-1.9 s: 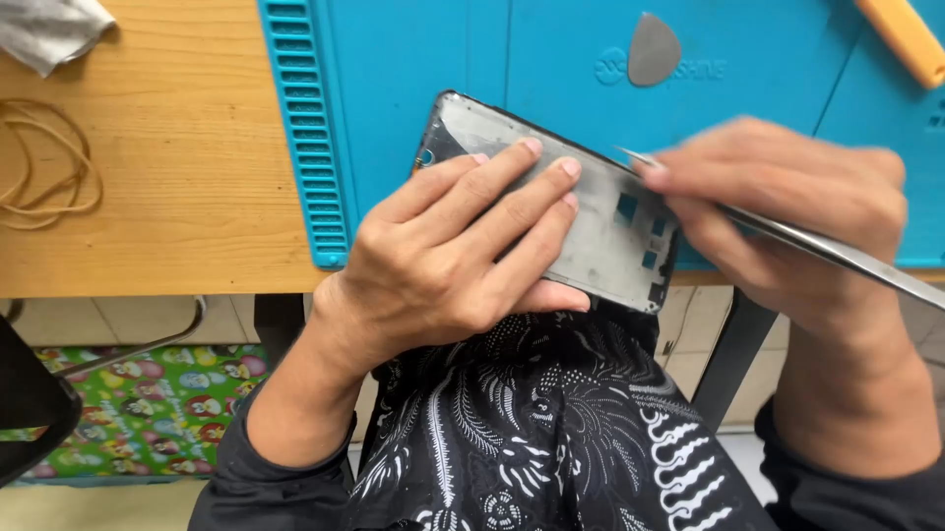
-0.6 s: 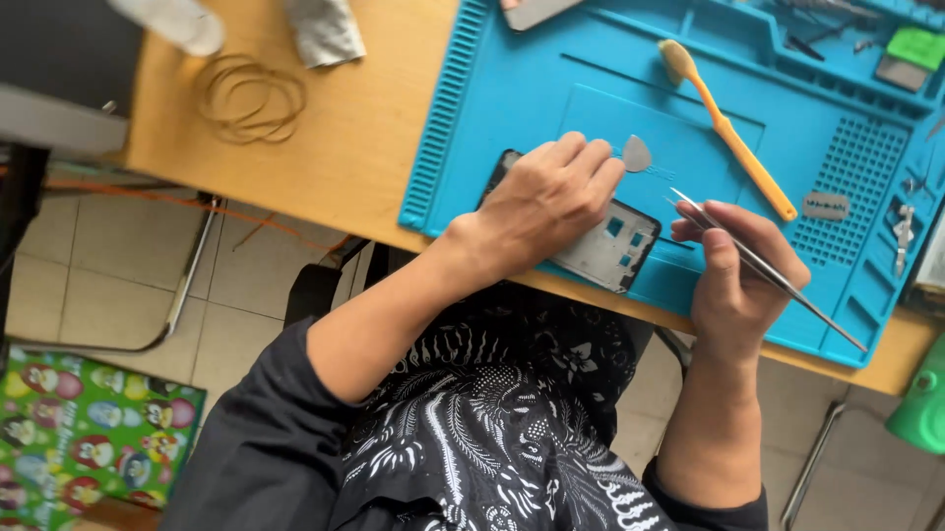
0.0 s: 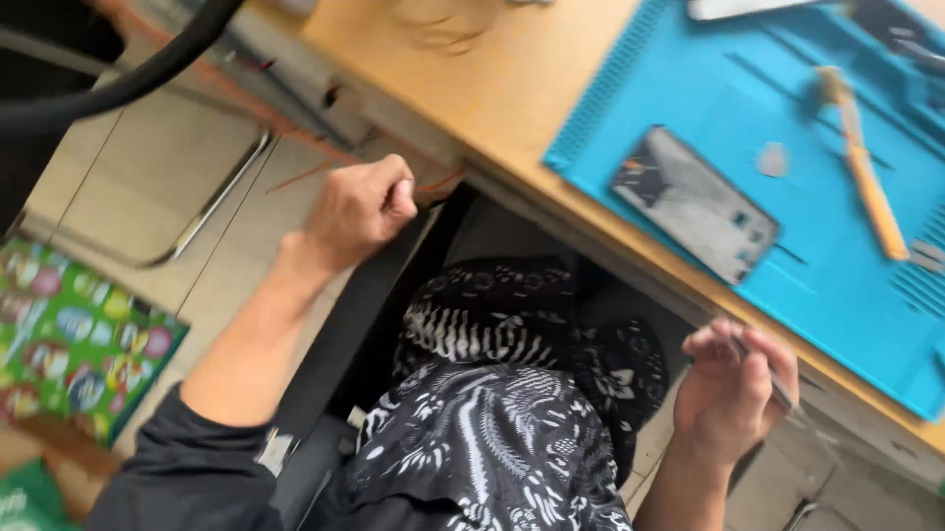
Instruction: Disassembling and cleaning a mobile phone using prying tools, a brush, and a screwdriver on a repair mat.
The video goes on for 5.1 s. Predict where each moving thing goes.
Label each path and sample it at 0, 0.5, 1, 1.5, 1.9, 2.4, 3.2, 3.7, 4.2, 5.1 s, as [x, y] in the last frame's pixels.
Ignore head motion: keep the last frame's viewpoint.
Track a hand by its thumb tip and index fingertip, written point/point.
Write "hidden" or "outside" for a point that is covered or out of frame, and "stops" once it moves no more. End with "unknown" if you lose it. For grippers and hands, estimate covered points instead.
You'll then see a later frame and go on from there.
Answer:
black and silver phone frame: [695, 205] [695, 205] [695, 205] [695, 205] [702, 206] [612, 193] [453, 186] [343, 121] [350, 154] [419, 146]
metal tweezers: [783, 398] [661, 349] [533, 236] [740, 350] outside outside outside stops
orange toothbrush: [859, 159] [859, 159] [859, 159] [859, 159] [859, 159] [865, 153] [689, 309] [746, 254] [688, 190] [842, 311]
left hand: [403, 186]/[401, 196] [427, 190]/[419, 162] [424, 275]/[443, 262] [548, 274]/[512, 274] [696, 207]/[730, 128] [598, 189]/[568, 167] [435, 205]/[406, 199] [319, 182]/[292, 138] [317, 171]/[279, 154] [380, 164]/[393, 102]
right hand: [755, 359]/[749, 337] [623, 342]/[619, 327] [471, 245]/[466, 230] [644, 324]/[622, 313] [883, 209]/[891, 240] [861, 176]/[872, 168] [680, 354]/[702, 311] [737, 294]/[710, 294] [731, 214]/[714, 217] [835, 362]/[828, 301]

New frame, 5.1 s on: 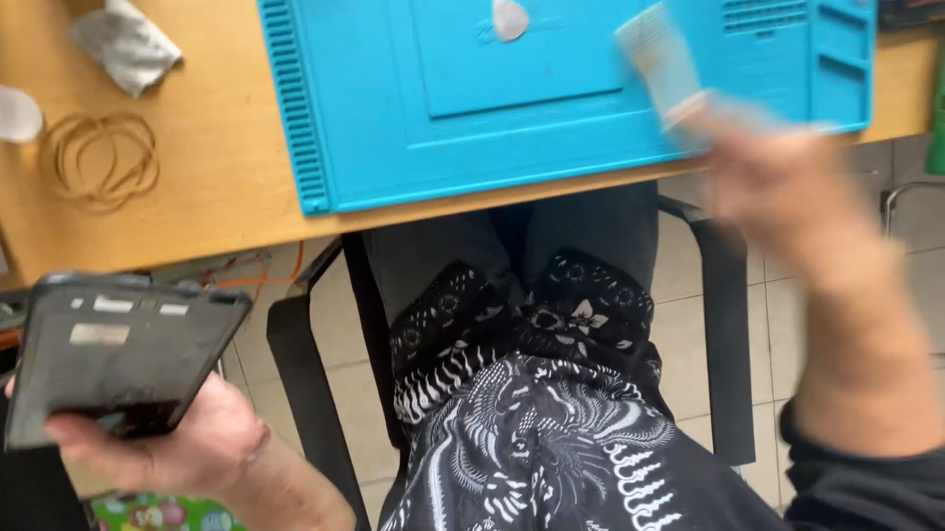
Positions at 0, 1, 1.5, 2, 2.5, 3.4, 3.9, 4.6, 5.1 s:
black and silver phone frame: [118, 358] [395, 292] [454, 326] [462, 350] [548, 401] [432, 158] [461, 136] [441, 125] [444, 125]
orange toothbrush: [694, 118] [583, 223] [516, 299] [734, 229] [678, 276] [645, 55] [601, 15] stops
green rotary tool with metal rod: [939, 140] [939, 140] [939, 140] [939, 140] [939, 140] [939, 140] [843, 164] [708, 198] [700, 201]
left hand: [60, 436]/[16, 378] [356, 323]/[346, 269] [419, 353]/[420, 289] [404, 378]/[387, 288] [437, 411]/[406, 286] [511, 186]/[525, 178] [513, 168]/[515, 191] [484, 147]/[464, 186] [480, 139]/[465, 179]
right hand: [733, 166]/[680, 114] [620, 231]/[608, 204] [564, 284]/[536, 285] [746, 242]/[728, 227] [662, 341]/[674, 320] [645, 80]/[646, 78] unknown

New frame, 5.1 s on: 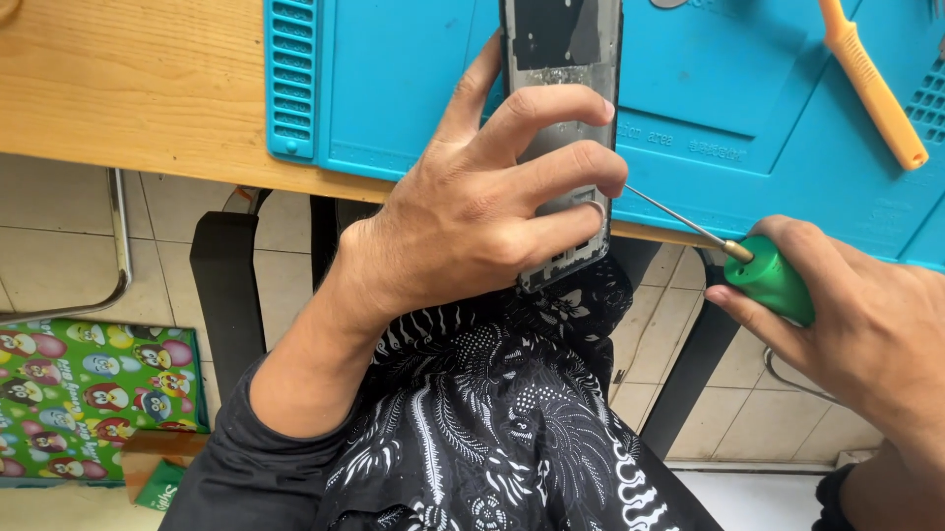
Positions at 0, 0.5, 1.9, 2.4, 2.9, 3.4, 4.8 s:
green rotary tool with metal rod: [771, 277] [761, 300] [745, 306] [745, 307] [744, 300] [736, 318] [728, 341]
left hand: [613, 175]/[565, 216] [610, 175]/[567, 219] [624, 174]/[577, 215] [627, 178]/[578, 214] [632, 183]/[584, 214] [637, 183]/[583, 212] [643, 177]/[584, 210]
right hand: [714, 293]/[761, 248] [708, 316]/[756, 263] [696, 327]/[743, 265] [693, 325]/[743, 264] [690, 318]/[742, 264] [686, 341]/[734, 282] [680, 363]/[724, 310]

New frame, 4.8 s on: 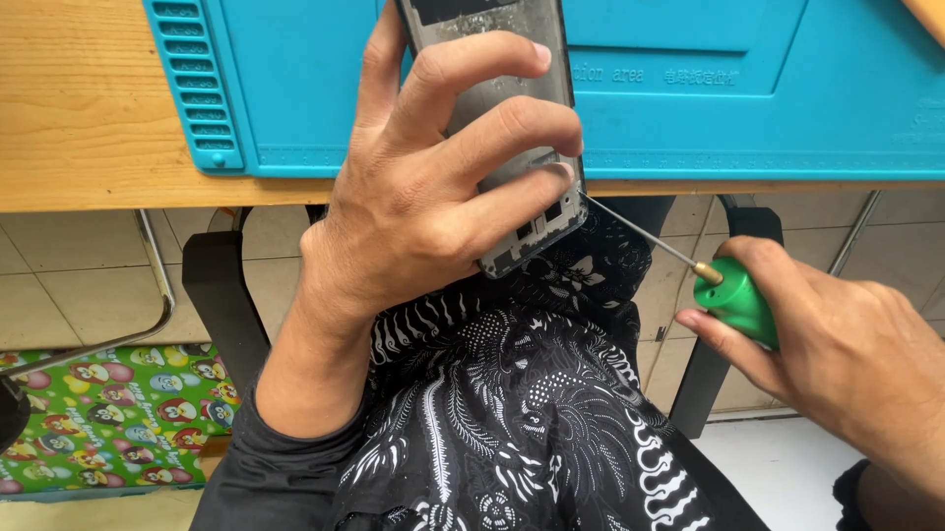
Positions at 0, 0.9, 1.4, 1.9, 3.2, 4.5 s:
black and silver phone frame: [493, 100] [492, 98] [494, 102] [449, 127] stops
green rotary tool with metal rod: [738, 301] [740, 324] [745, 318] [739, 318] [684, 380] [736, 345]
left hand: [578, 138]/[525, 187] [573, 139]/[522, 185] [571, 134]/[519, 189] [577, 153]/[559, 185] [561, 170]/[568, 173] [562, 164]/[563, 175]
right hand: [690, 330]/[734, 265] [691, 347]/[739, 288] [694, 343]/[738, 285] [686, 331]/[742, 283] [634, 377]/[687, 337] [684, 353]/[736, 311]

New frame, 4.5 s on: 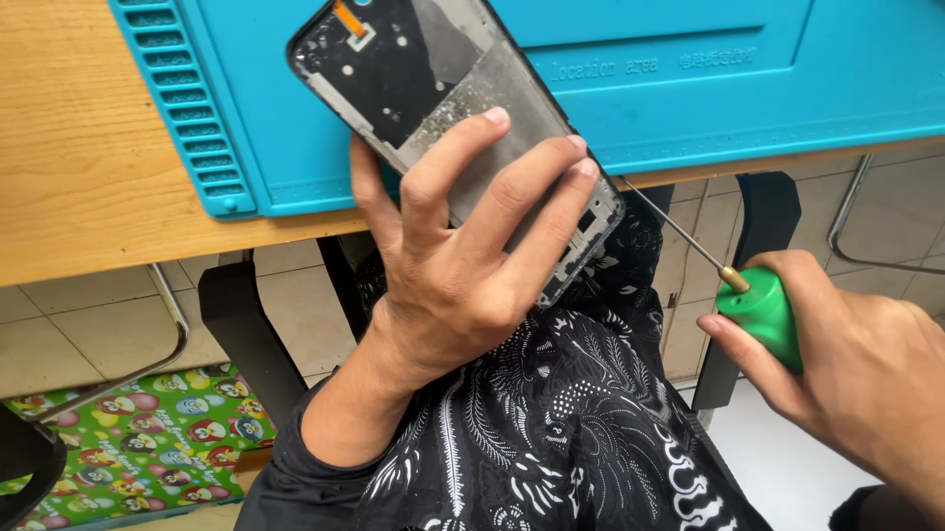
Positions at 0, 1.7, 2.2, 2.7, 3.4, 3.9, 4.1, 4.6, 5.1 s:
black and silver phone frame: [458, 136] [436, 129] [436, 129] [436, 129] hidden [851, 100] [520, 237] [484, 176] [472, 142]
metal tweezers: hidden outside outside outside outside outside outside outside [920, 120]
green rotary tool with metal rod: [760, 314] outside outside outside outside hidden hidden hidden hidden
left hand: [583, 165]/[584, 176] [178, 355]/[192, 352] [245, 204]/[248, 193] [178, 407]/[160, 389] unknown
right hand: [714, 332]/[763, 284] [899, 249]/[928, 190] outside outside unknown

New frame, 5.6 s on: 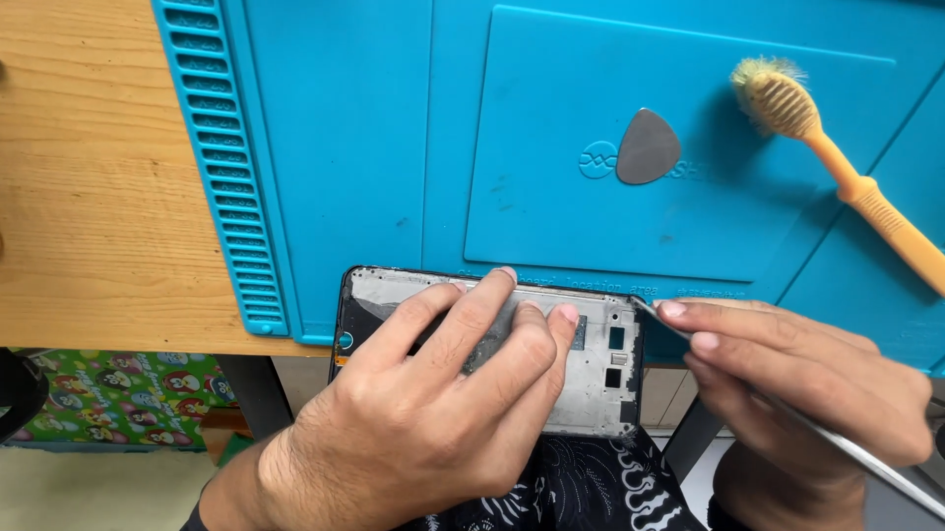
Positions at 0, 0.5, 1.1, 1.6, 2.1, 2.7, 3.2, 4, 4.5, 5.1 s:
black and silver phone frame: [489, 351] [481, 347] [490, 345] [508, 342] [515, 344] [518, 350] [513, 356] [508, 351] [499, 359] [501, 365]
metal tweezers: [805, 422] [794, 414] [794, 423] [787, 426] [775, 437] [807, 447] [783, 456] [784, 421] [769, 393] [772, 399]
left hand: [557, 357]/[565, 320] [550, 354]/[558, 320] [559, 348]/[564, 316] [571, 348]/[575, 312] [586, 334]/[579, 313] [587, 328]/[586, 311] [592, 328]/[573, 324] [584, 326]/[569, 320] [571, 335]/[567, 323] [578, 336]/[560, 328]
right hand: [683, 351]/[691, 344] [687, 353]/[686, 337] [691, 357]/[683, 330] [682, 352]/[670, 332] [675, 355]/[657, 331] [688, 353]/[673, 330] [653, 343]/[645, 326] [641, 322]/[630, 313] [631, 311]/[618, 302] [624, 310]/[611, 306]

